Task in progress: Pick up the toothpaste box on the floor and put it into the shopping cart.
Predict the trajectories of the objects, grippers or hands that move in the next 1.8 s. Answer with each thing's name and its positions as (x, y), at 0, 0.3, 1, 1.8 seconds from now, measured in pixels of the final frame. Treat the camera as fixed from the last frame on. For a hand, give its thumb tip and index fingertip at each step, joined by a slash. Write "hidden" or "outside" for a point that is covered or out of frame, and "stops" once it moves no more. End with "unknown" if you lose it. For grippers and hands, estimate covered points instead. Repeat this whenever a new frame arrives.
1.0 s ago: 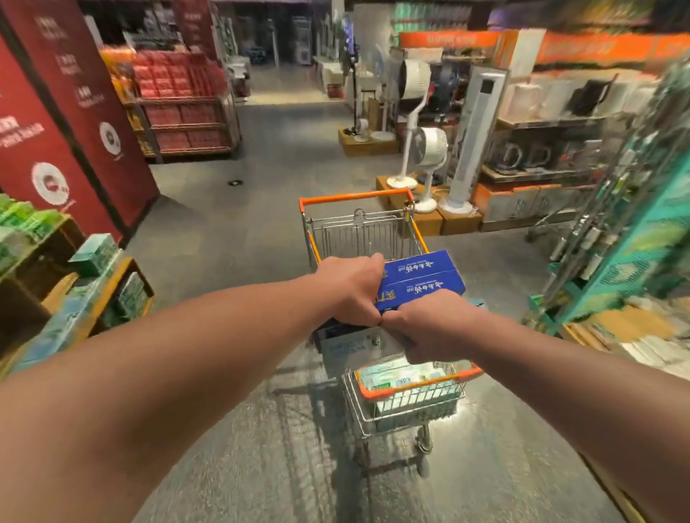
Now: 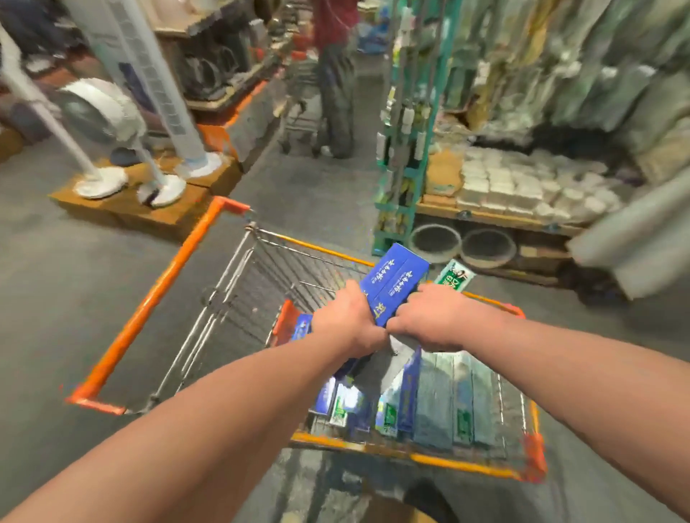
pair of blue toothpaste boxes: (383, 293) (390, 327) (374, 340) (381, 359)
white and green Darlie toothpaste box: (426, 316) (449, 355) (454, 368) (425, 367)
left hand: (391, 322)/(362, 302) (402, 350)/(373, 331) (393, 353)/(363, 350) (391, 373)/(366, 366)
right hand: (418, 334)/(398, 331) (449, 354)/(435, 349) (458, 374)/(443, 356) (417, 358)/(437, 359)

